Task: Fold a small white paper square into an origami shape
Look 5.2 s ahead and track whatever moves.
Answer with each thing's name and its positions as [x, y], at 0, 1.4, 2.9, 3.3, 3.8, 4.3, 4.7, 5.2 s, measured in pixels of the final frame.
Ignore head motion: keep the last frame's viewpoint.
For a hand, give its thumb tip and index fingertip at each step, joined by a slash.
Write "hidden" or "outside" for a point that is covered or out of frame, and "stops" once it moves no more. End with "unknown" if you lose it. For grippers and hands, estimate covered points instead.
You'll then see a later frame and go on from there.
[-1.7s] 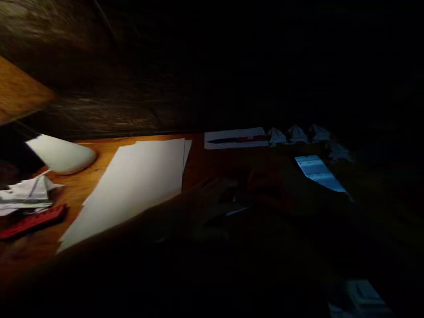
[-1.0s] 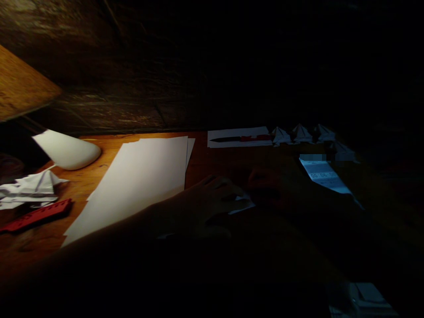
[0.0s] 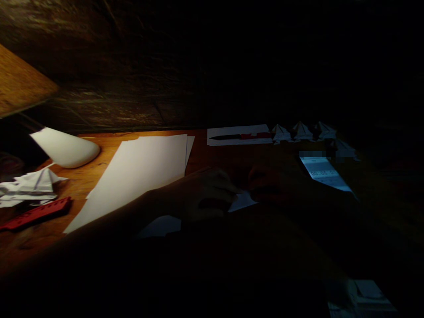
left hand: [223, 215]/[238, 205] [213, 215]/[238, 205] [227, 226]/[249, 201] [232, 230]/[254, 200] [232, 233]/[255, 201] [232, 235]/[254, 204] [232, 235]/[253, 201] [235, 238]/[254, 202]
right hand: [254, 199]/[248, 197] [254, 198]/[247, 195] [252, 197]/[245, 184] [252, 196]/[245, 184] [253, 196]/[244, 185] [260, 194]/[243, 182] [253, 186]/[245, 180] [256, 190]/[245, 180]

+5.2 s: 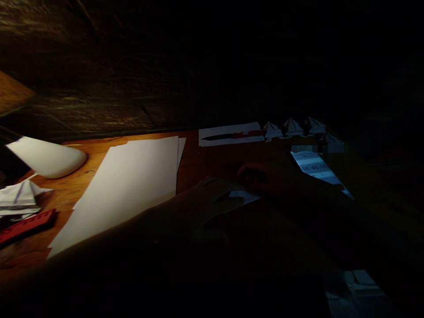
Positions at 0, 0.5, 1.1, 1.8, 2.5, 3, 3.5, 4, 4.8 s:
left hand: [230, 239]/[248, 202] [228, 240]/[246, 202] [231, 240]/[249, 202] [224, 234]/[244, 202] [222, 226]/[235, 207] [220, 230]/[229, 212] [223, 249]/[224, 234] [223, 242]/[217, 229] [228, 223]/[238, 208]
right hand: [249, 189]/[239, 179] [256, 193]/[239, 179] [257, 193]/[240, 179] [257, 196]/[240, 184] [258, 195]/[237, 191] [254, 196]/[232, 184] [254, 196]/[234, 184] [255, 196]/[234, 185] [258, 195]/[245, 194]

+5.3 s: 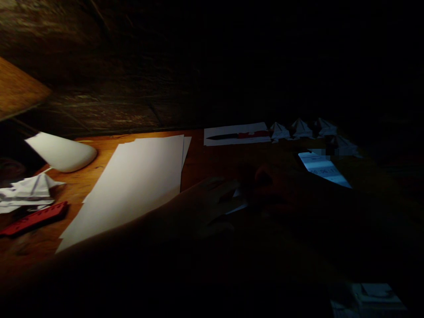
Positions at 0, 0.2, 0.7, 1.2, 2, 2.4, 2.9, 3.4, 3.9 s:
small folded white paper square: [238, 200] [243, 198] [244, 200] [234, 202] [234, 176] [226, 167] [224, 172] [227, 174] [228, 179]
left hand: [231, 228]/[248, 202] [237, 257]/[247, 196] [236, 272]/[245, 197] [232, 207]/[236, 191] [225, 188]/[225, 174] [222, 176]/[215, 173] [224, 180]/[227, 160] [225, 184]/[227, 163] [225, 178]/[222, 171]
right hand: [261, 211]/[249, 197] [264, 220]/[249, 195] unknown

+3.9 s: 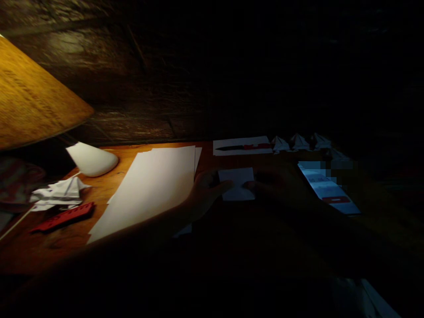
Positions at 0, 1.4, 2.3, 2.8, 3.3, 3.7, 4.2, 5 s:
small folded white paper square: [237, 184] [264, 215] [249, 198] [247, 199] [247, 202] [246, 210] [249, 209] [250, 207]
left hand: [234, 182]/[231, 177] [243, 245]/[263, 219] [240, 227]/[253, 195] [238, 227]/[251, 197] [239, 230]/[250, 199] [242, 222]/[254, 205] [239, 220]/[249, 210] [238, 220]/[250, 210]
right hand: [247, 185]/[244, 183] [246, 190]/[239, 185] [254, 196]/[245, 180] [258, 204]/[248, 182] [258, 206]/[247, 186] [257, 208]/[253, 199] [266, 203]/[253, 197] [264, 180]/[255, 173]

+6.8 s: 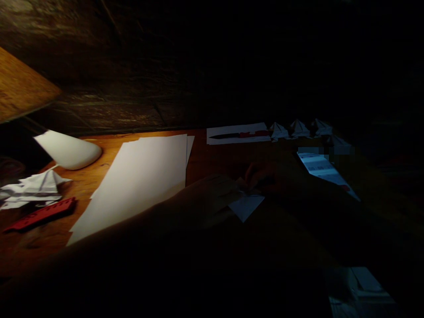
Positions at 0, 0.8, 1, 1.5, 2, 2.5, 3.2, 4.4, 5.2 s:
right hand: [253, 192]/[247, 194] [253, 193]/[249, 191] [251, 188]/[249, 189] [250, 184]/[251, 186] [246, 184]/[251, 184] [245, 184]/[254, 182] [242, 180]/[248, 181] stops

